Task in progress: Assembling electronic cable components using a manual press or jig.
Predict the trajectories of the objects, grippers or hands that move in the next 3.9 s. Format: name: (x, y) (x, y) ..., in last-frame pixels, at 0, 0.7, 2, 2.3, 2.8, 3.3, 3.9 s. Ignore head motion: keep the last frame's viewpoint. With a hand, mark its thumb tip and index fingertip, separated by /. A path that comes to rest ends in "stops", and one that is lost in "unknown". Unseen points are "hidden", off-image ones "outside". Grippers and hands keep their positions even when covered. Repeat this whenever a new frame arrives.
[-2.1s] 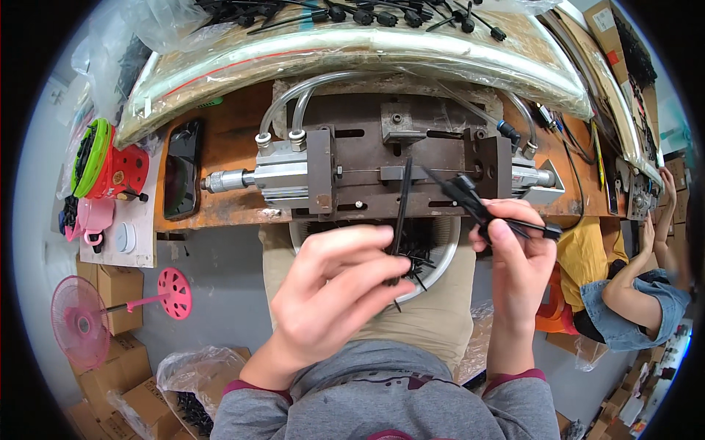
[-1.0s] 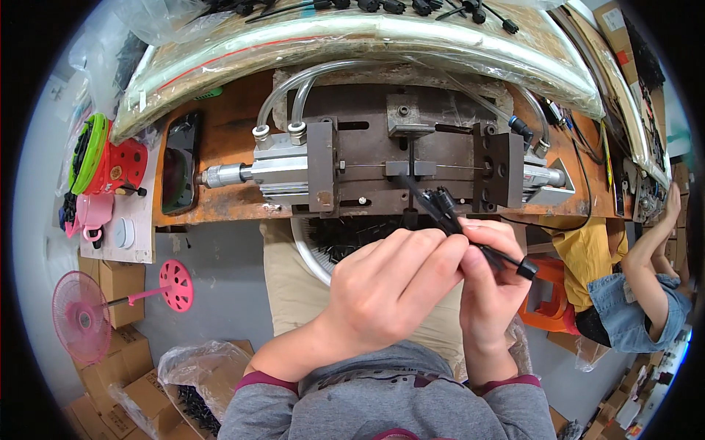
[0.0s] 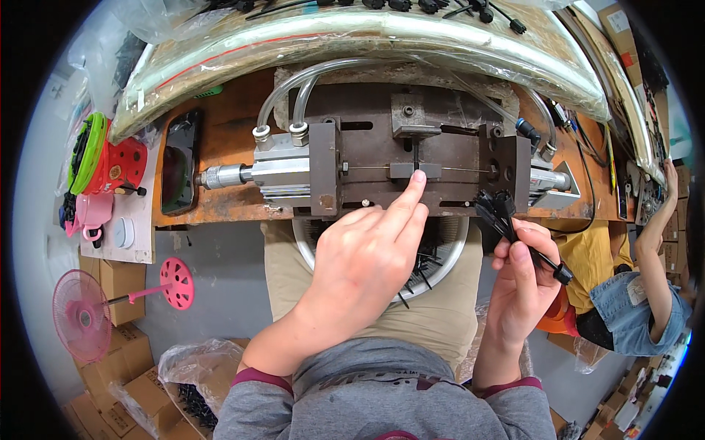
bunch of black plastic stakes: (507, 225) (491, 232) (476, 241) (471, 240) (463, 243) stops
right hand: (512, 250)/(519, 231) (502, 251)/(507, 235) (486, 256)/(488, 242) (483, 256)/(486, 242) (475, 259)/(477, 243) unknown

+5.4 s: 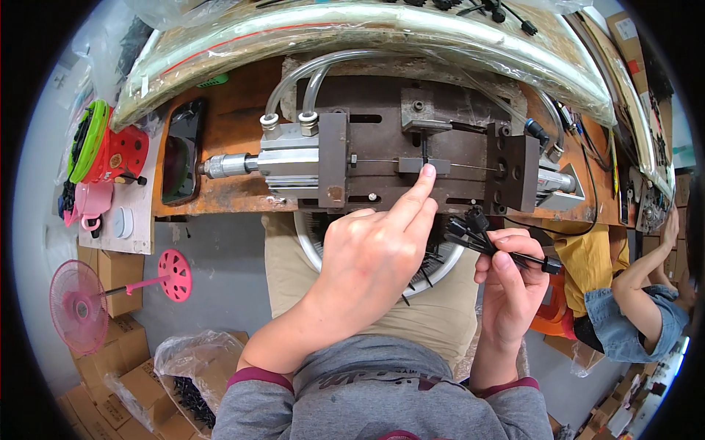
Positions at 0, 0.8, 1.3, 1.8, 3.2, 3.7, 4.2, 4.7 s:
bunch of black plastic stakes: (486, 242) (461, 273) (450, 278) (423, 257) (357, 246) (322, 238) (351, 233) (344, 240)
black plastic stake: hidden (494, 260) (488, 260) (485, 236) (425, 178) (425, 175) hidden hidden
black plastic stake: hidden hidden hidden hidden hidden hidden (442, 208) (426, 174)
left hand: (415, 230)/(420, 208) (424, 292)/(440, 266) (409, 308)/(405, 285) (414, 272)/(431, 223) (355, 234)/(385, 248) (331, 236)/(363, 231) (370, 241)/(400, 218) (280, 220)/(383, 209)
right hand: (497, 256)/(500, 242) (490, 268)/(471, 258) (494, 265)/(478, 250) (482, 262)/(488, 240) (427, 228)/(424, 209) (426, 229)/(425, 207) (433, 268)/(439, 245) (423, 229)/(427, 211)

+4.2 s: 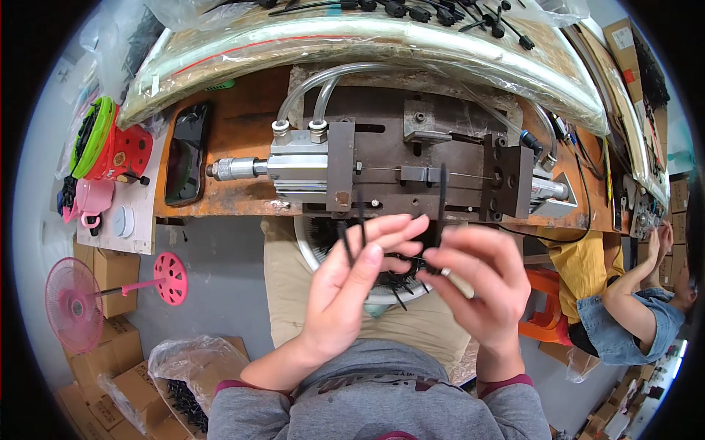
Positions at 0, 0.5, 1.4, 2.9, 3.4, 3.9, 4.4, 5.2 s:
black plastic stake: (441, 214) (425, 182) hidden hidden hidden hidden hidden hidden
black plastic stake: hidden hidden (366, 230) (430, 177) (428, 174) (427, 191) hidden hidden
bunch of black plastic stakes: hidden hidden hidden (419, 3) outside outside (568, 99) (549, 200)
black plastic stake: hidden hidden hidden hidden hidden hidden (482, 133) (426, 181)
left hand: (373, 244)/(401, 223) (289, 222)/(386, 214) (405, 275)/(391, 197) (423, 237)/(427, 220) (422, 235)/(423, 218) (433, 267)/(429, 241) (441, 190)/(438, 97) (418, 239)/(423, 215)
right hand: (432, 271)/(438, 248) (421, 234)/(426, 217) (432, 252)/(442, 230) (434, 3)/outside outside outside (591, 71)/(558, 56) (576, 189)/(564, 187)

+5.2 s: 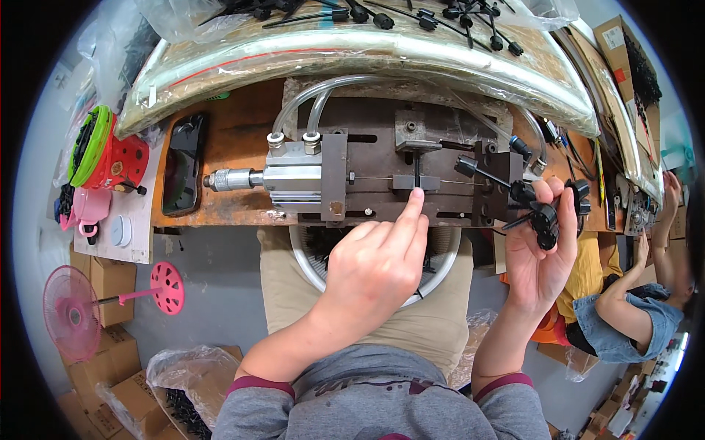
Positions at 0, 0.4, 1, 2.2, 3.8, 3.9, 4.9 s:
bunch of black plastic stakes: (540, 203) (531, 217) (510, 245) (512, 244) (499, 248) (499, 248) (510, 262)
black plastic stake: hidden hidden (441, 258) (415, 188) hidden hidden hidden
left hand: (412, 245)/(416, 222) (410, 244)/(415, 225) (418, 286)/(429, 242) (409, 244)/(414, 220) (447, 308)/(469, 282) (446, 314)/(468, 290) (414, 244)/(415, 223)
right hand: (566, 192)/(554, 190) (560, 202)/(548, 205) (538, 218)/(521, 225) (521, 229)/(510, 221) (497, 238)/(498, 236) (496, 238)/(496, 237) (490, 254)/(507, 241)

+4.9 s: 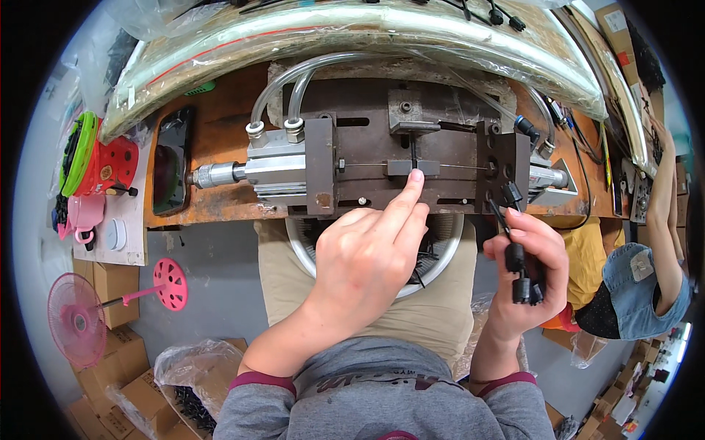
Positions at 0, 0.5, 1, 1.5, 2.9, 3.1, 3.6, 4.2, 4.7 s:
bunch of black plastic stakes: (518, 253) (473, 262) (523, 245) (520, 257) (517, 265) (518, 264) (505, 253) hidden hidden
black plastic stake: (414, 174) (414, 192) hidden hidden hidden hidden hidden hidden hidden
black plastic stake: hidden hidden (425, 187) (414, 170) hidden hidden hidden hidden hidden
black plastic stake: hidden hidden hidden hidden hidden hidden hidden (419, 194) (416, 169)
left hand: (414, 234)/(414, 212) (448, 294)/(456, 257) (418, 258)/(433, 229) (412, 233)/(415, 209) (411, 235)/(416, 212) (408, 234)/(416, 209) (419, 250)/(425, 212) (413, 266)/(420, 240) (411, 233)/(416, 210)
right hand: (496, 244)/(514, 230) (447, 270)/(457, 232) (502, 234)/(511, 223) (495, 246)/(512, 240) (475, 251)/(499, 239) (478, 249)/(504, 238) (504, 249)/(499, 242) (552, 236)/(544, 201) (579, 281)/(556, 199)

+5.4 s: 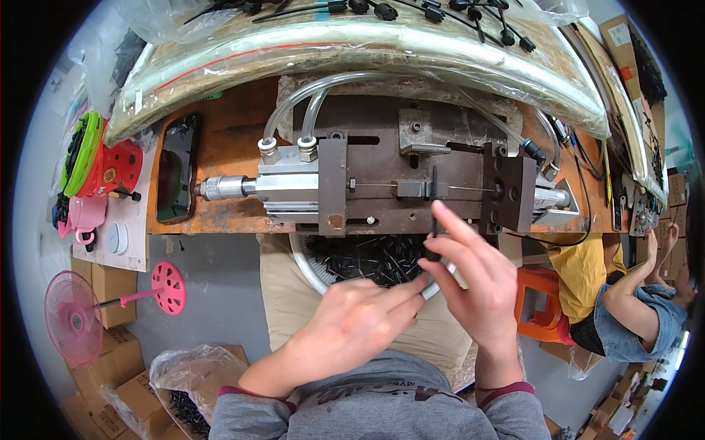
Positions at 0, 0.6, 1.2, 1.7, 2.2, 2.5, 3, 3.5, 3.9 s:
black plastic stake: (433, 214) (423, 194) hidden hidden hidden hidden hidden hidden hidden
bunch of black plastic stakes: hidden hidden outside (469, 11) outside outside (452, 7) (465, 1) outside
left hand: (406, 316)/(415, 296) (383, 313)/(383, 315) (380, 323)/(396, 304) (388, 330)/(401, 296) (384, 326)/(400, 296) (384, 326)/(400, 296) (382, 318)/(400, 295) (380, 315)/(399, 294) (379, 315)/(395, 292)
right hand: (432, 260)/(439, 243) (418, 250)/(424, 235) (552, 43)/(532, 4) (492, 20)/outside (476, 24)/outside (478, 30)/outside (469, 30)/outside (477, 23)/outside outside

